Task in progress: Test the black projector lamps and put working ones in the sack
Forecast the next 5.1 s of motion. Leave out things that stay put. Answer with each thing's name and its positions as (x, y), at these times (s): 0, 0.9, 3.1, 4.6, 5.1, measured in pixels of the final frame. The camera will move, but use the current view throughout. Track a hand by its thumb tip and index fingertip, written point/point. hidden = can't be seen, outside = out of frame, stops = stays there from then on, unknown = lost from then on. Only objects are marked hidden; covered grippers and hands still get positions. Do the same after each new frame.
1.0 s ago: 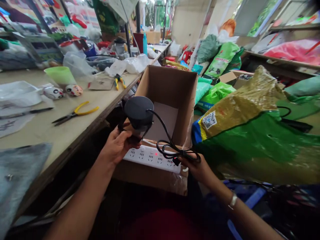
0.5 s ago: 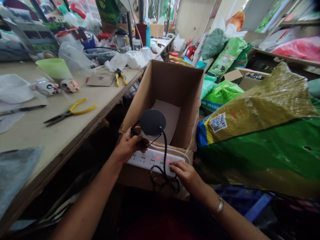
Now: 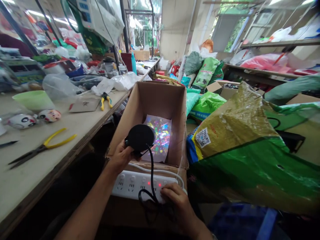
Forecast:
black projector lamp with cord: (141, 140) (140, 145) (189, 200) hidden hidden
black projector lamp with cord: hidden hidden hidden (316, 132) (267, 125)
left hand: (138, 144)/(136, 144) (136, 149)/(134, 148) outside/(189, 182) unknown
right hand: (165, 195)/(160, 195) (164, 196)/(160, 191) (190, 226)/(186, 201) outside (279, 103)/(280, 105)

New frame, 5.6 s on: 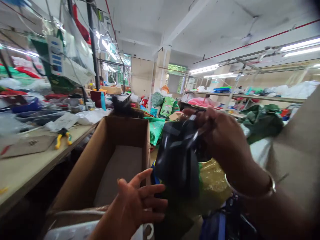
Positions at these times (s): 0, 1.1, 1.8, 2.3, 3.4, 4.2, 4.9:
black projector lamp with cord: (178, 157) (139, 213) (135, 204) (111, 175) (100, 181) (95, 187) (104, 176)
left hand: (122, 179)/(154, 174) outside/(127, 207) (117, 234)/(119, 206) (90, 207)/(92, 181) (90, 192)/(92, 182) (88, 196)/(91, 182) (96, 182)/(100, 171)
right hand: (195, 115)/(193, 121) (149, 233)/(151, 195) outside (134, 224)/(130, 225) outside/(123, 239) stops

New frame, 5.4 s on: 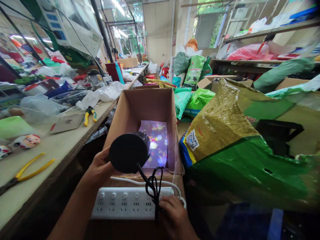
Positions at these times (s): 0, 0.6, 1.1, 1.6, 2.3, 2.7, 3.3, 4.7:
black projector lamp with cord: (130, 151) (128, 154) (122, 156) (120, 159) (121, 161) (121, 161) (121, 161) (173, 219)
left hand: (125, 159)/(126, 146) (122, 163)/(121, 151) (116, 163)/(117, 150) (111, 169)/(115, 152) (111, 169)/(116, 154) (109, 170)/(113, 154) (112, 169)/(115, 155) outside/(162, 193)

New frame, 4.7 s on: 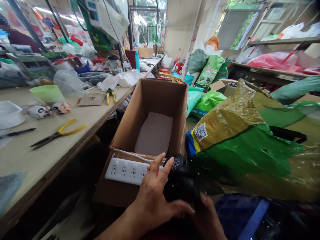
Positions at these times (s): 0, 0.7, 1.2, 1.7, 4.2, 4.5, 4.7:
black projector lamp with cord: (181, 180) (179, 187) (197, 214) outside hidden hidden hidden
left hand: (190, 210)/(174, 161) (189, 189)/(174, 162) outside/(181, 171) outside/(211, 201) unknown

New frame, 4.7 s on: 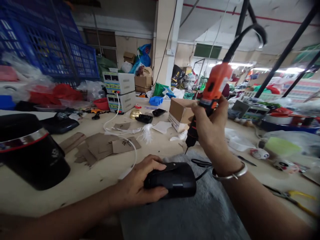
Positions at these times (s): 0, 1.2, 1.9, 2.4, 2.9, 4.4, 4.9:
black projector lamp with cord: (172, 180) (174, 181) (174, 183) (174, 182) (185, 188) hidden hidden
orange and black electric screwdriver: (209, 103) (202, 82) (212, 84) (238, 75) (181, 92) hidden hidden
left hand: (164, 190)/(167, 170) (165, 198)/(169, 173) (168, 196)/(170, 173) (165, 204)/(167, 166) (171, 213)/(168, 165) unknown
right hand: (192, 105)/(204, 94) (181, 85)/(185, 98) (189, 91)/(193, 105) (221, 61)/(216, 78) (200, 214)/(193, 161) unknown

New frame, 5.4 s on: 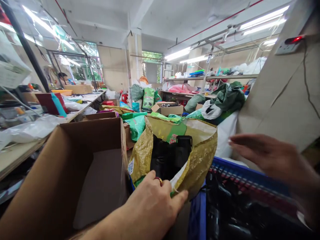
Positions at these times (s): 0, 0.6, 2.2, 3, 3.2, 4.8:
black projector lamp with cord: (183, 150) (180, 153) (113, 169) outside outside outside
gold and green woven sack: (170, 160) (164, 169) (162, 158) stops
left hand: (174, 210)/(187, 192) (169, 218)/(186, 189) (107, 145)/(112, 140) unknown

